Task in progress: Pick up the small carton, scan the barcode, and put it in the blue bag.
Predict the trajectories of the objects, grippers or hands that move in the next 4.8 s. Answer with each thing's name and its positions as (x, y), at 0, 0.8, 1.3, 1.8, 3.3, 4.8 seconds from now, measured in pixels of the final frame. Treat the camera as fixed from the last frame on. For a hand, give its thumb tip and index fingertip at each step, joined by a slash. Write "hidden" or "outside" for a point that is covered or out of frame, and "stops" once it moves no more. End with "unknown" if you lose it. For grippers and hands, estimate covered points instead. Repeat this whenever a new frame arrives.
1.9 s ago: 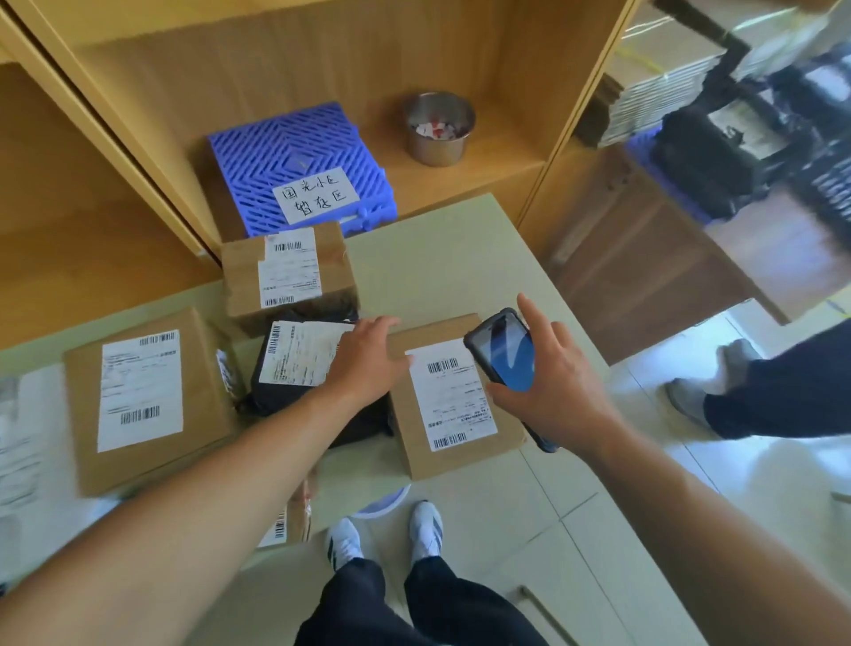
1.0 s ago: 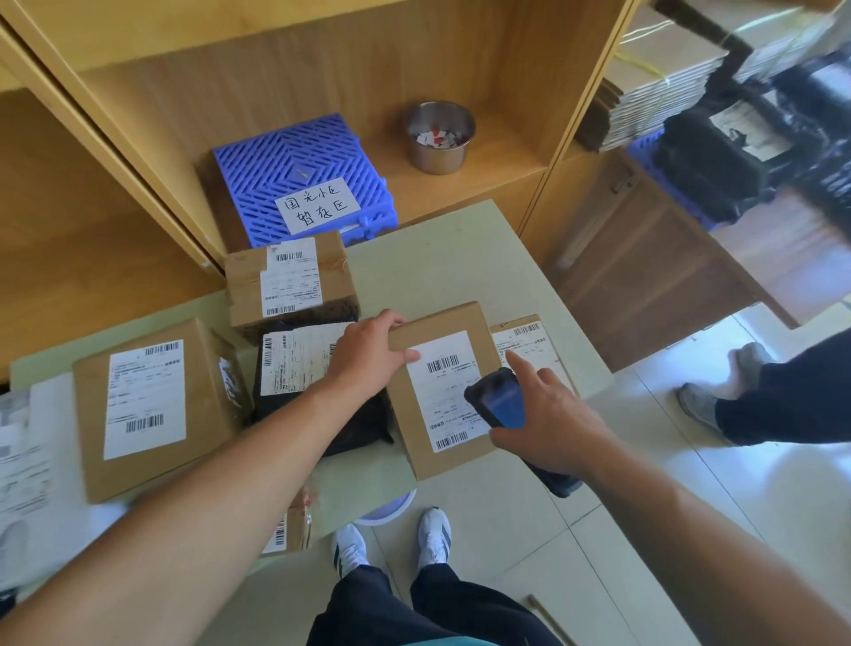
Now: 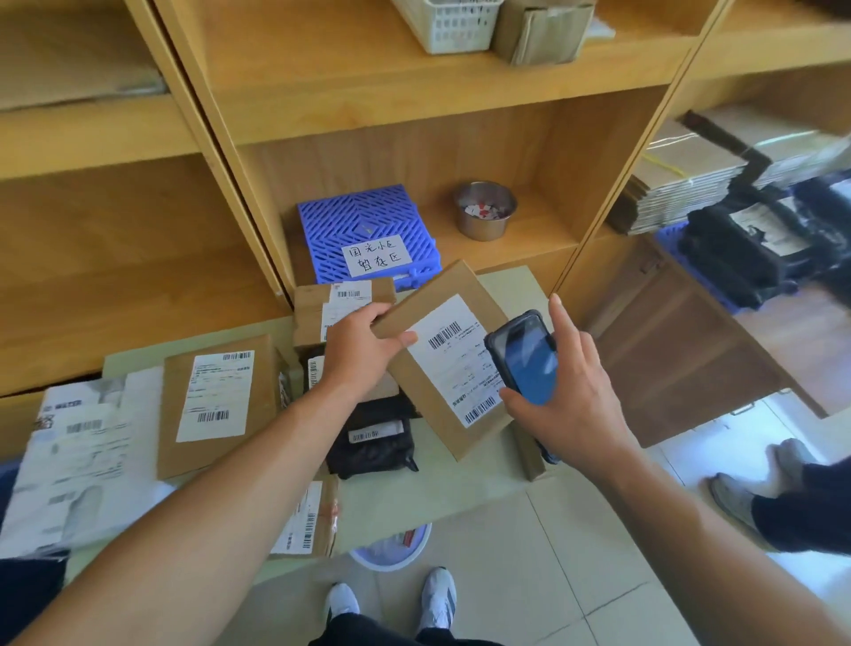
black handheld barcode scanner: (528, 365) outside outside outside outside outside
flat brown carton with white label: (455, 358) outside outside outside hidden hidden
left hand: (414, 333)/(396, 307) outside outside outside (16, 577)/outside outside
right hand: (499, 389)/(557, 293) outside outside outside outside outside

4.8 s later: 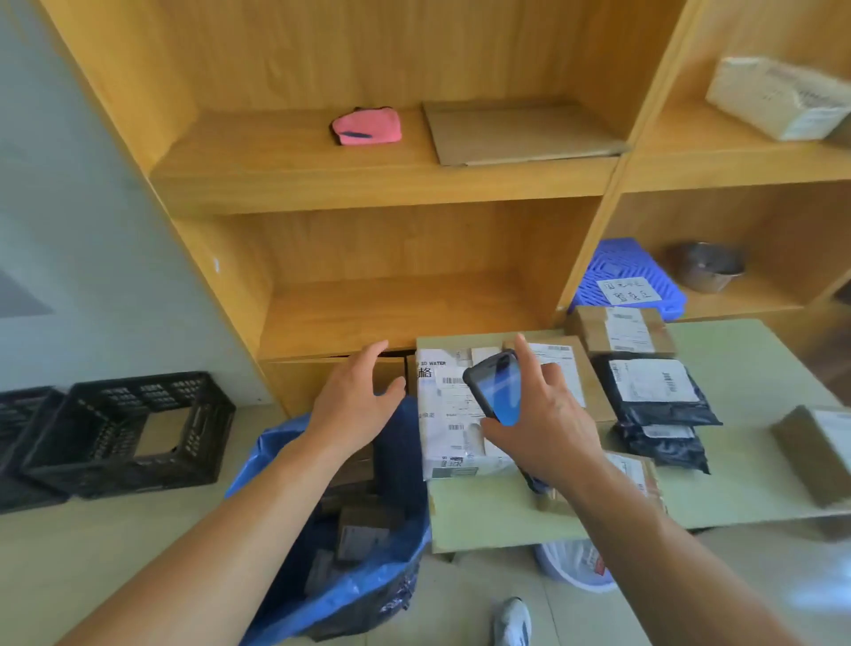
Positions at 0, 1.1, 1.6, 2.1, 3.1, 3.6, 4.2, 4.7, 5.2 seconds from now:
black handheld barcode scanner: (500, 394) outside outside outside outside (620, 414) (362, 416) (357, 432) (351, 428)
small brown carton with white label: (822, 453) (822, 453) (822, 453) (847, 467) (750, 400) (509, 385) (305, 458) (341, 524) (337, 531)
left hand: (402, 374)/(385, 335) outside (803, 433)/outside (819, 435)/outside (735, 391)/(820, 368) (495, 408)/(535, 334) (278, 502)/(282, 423) (321, 553)/(319, 490) (316, 567)/(322, 501)
right hand: (483, 417)/(522, 333) outside outside outside outside (613, 453)/(624, 352) (361, 444)/(353, 369) (357, 457)/(349, 396) (351, 455)/(341, 395)

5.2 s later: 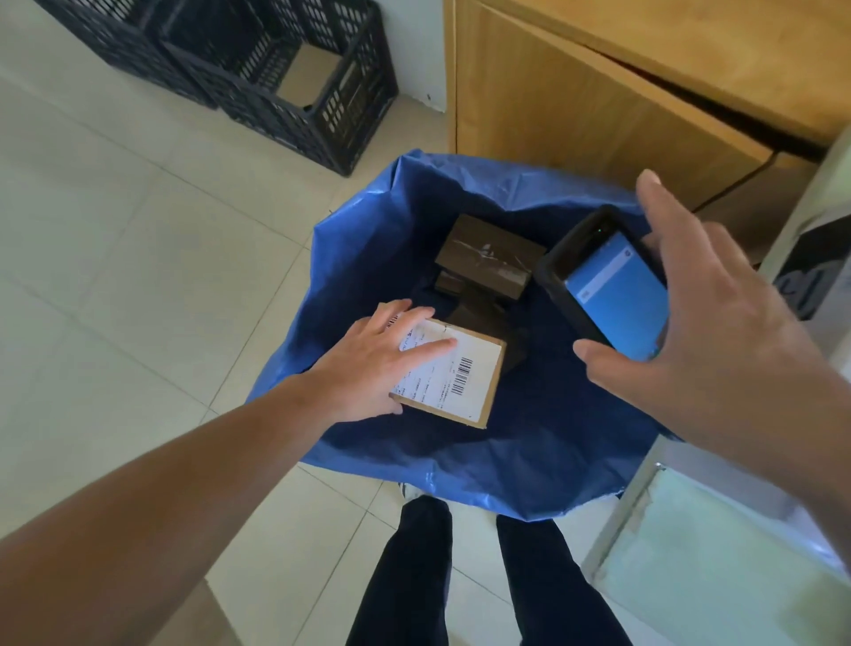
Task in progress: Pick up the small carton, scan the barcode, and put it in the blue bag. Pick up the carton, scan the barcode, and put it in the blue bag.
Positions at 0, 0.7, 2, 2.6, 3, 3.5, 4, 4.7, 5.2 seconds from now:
black handheld barcode scanner: (612, 290) (592, 300) hidden hidden hidden hidden hidden hidden hidden
left hand: (398, 409)/(449, 333) (399, 390)/(416, 325) unknown
right hand: (570, 356)/(646, 179) (549, 366)/(635, 171) unknown

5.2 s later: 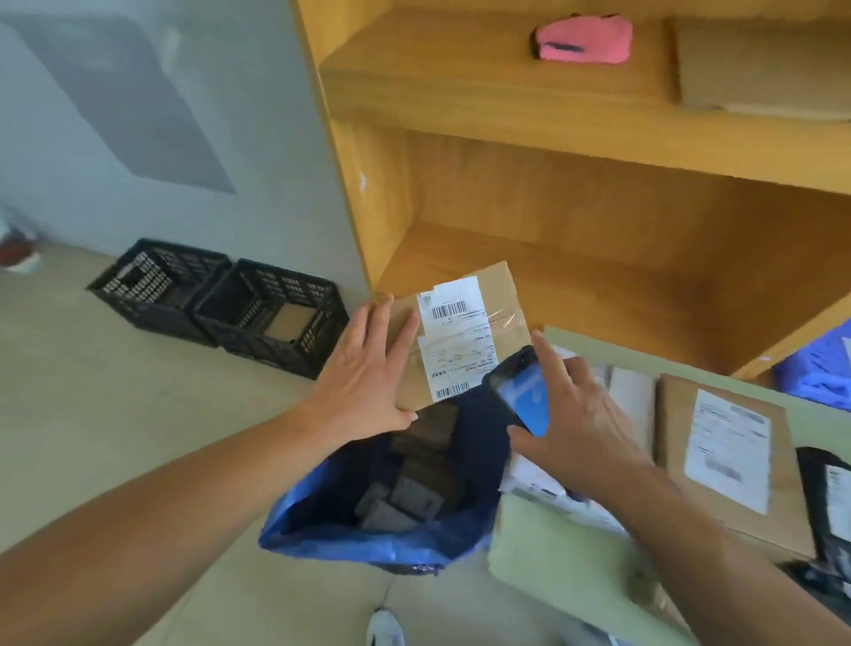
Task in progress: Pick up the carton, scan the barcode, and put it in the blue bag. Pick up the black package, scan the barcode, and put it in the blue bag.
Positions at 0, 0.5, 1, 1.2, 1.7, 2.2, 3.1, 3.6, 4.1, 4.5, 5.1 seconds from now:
black handheld barcode scanner: (524, 393) (398, 407) (424, 447) (424, 445) (417, 441) (455, 409) outside outside outside outside outside
taped brown carton with white label: (453, 338) (359, 424) (405, 507) (397, 493) (402, 507) stops
black plastic package with white label: (831, 503) (831, 503) (831, 503) (831, 503) (831, 503) (831, 503) (831, 503) (831, 503) (831, 503) outside outside
left hand: (418, 424)/(406, 312) (302, 496)/(302, 405) (338, 543)/(374, 465) (324, 534)/(379, 469) (335, 528)/(365, 458) (385, 433)/(396, 360) outside outside outside outside outside
right hand: (509, 426)/(541, 327) (388, 433)/(402, 356) (418, 474)/(426, 405) (418, 473)/(424, 404) (412, 470)/(418, 399) (443, 438)/(468, 357) outside outside outside outside outside

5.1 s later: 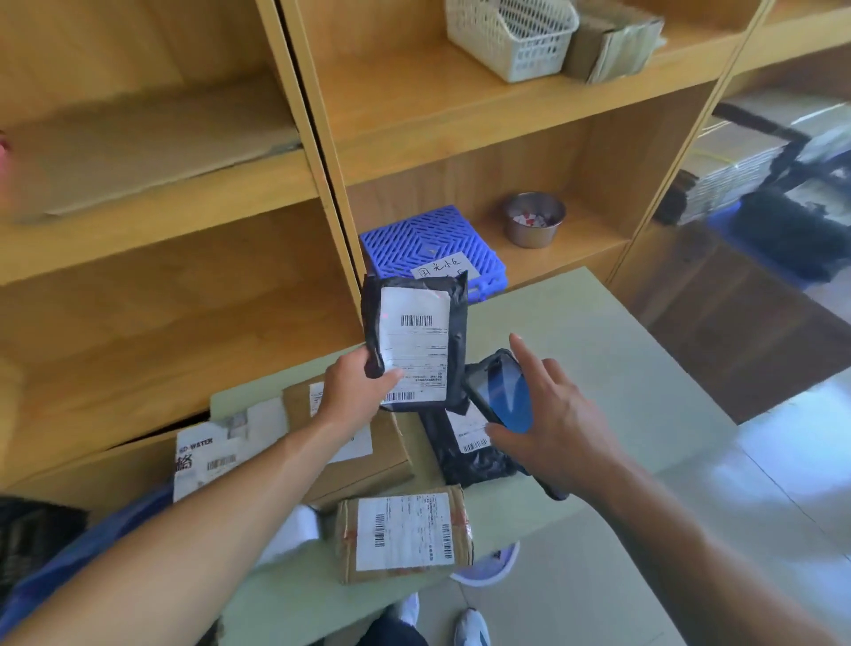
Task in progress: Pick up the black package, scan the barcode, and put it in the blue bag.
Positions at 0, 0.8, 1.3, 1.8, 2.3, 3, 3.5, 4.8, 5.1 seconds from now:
black handheld barcode scanner: (503, 394) (115, 544) outside (75, 641) (74, 626) outside (227, 507) (528, 371) (535, 380)
black plastic package with white label: (415, 342) (79, 516) outside (163, 630) outside stops
left hand: (398, 368)/(391, 355) (24, 585)/(14, 567) outside outside outside/(82, 644) outside (215, 547)/(221, 501) (437, 389)/(421, 384) (441, 373)/(438, 379)
right hand: (487, 421)/(515, 330) (110, 596)/(99, 473) outside outside/(62, 584) outside/(57, 573) outside (227, 552)/(236, 416) (519, 397)/(546, 325) (526, 407)/(551, 332)

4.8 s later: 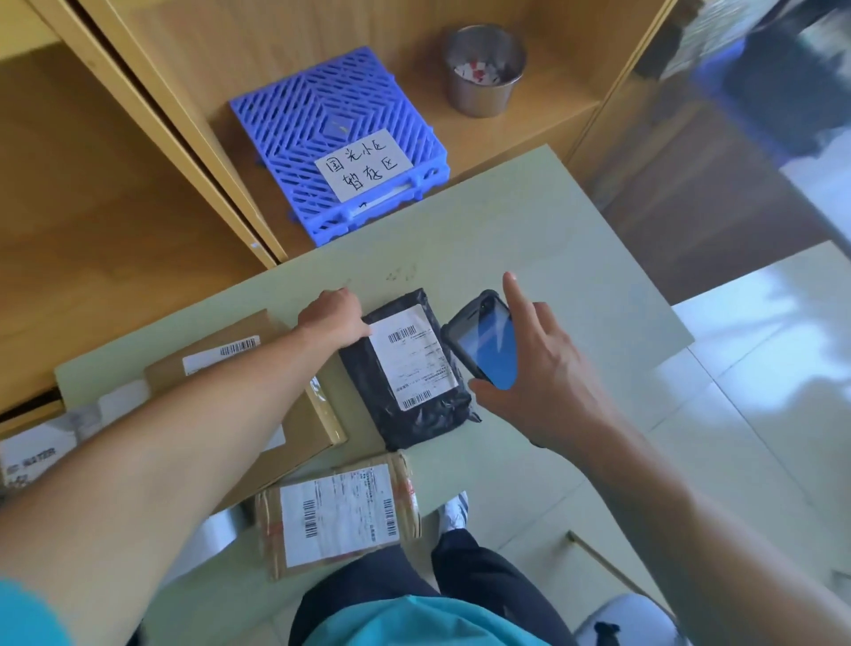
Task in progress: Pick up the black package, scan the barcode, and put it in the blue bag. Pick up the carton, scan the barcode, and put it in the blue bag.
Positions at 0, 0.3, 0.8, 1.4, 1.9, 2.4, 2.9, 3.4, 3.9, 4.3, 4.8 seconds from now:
black handheld barcode scanner: (485, 342) (495, 353) (501, 348) (423, 463) outside outside outside outside (308, 520) (409, 493) (426, 517)
black plastic package with white label: (407, 368) (416, 364) (360, 266) (256, 343) (119, 518) (81, 619) (165, 527) (165, 527) hidden hidden hidden
left hand: (369, 333)/(349, 327) (372, 318)/(367, 325) (331, 274)/(329, 294) (97, 419)/(107, 455) outside outside outside outside (239, 568)/(245, 524) (349, 554)/(328, 479) (318, 577)/(310, 474)
right hand: (473, 377)/(512, 272) (482, 390)/(518, 283) (488, 389)/(530, 255) (423, 511)/(415, 343) outside/(50, 564) outside outside outside (302, 566)/(331, 440) (401, 534)/(423, 429) (425, 554)/(428, 452)

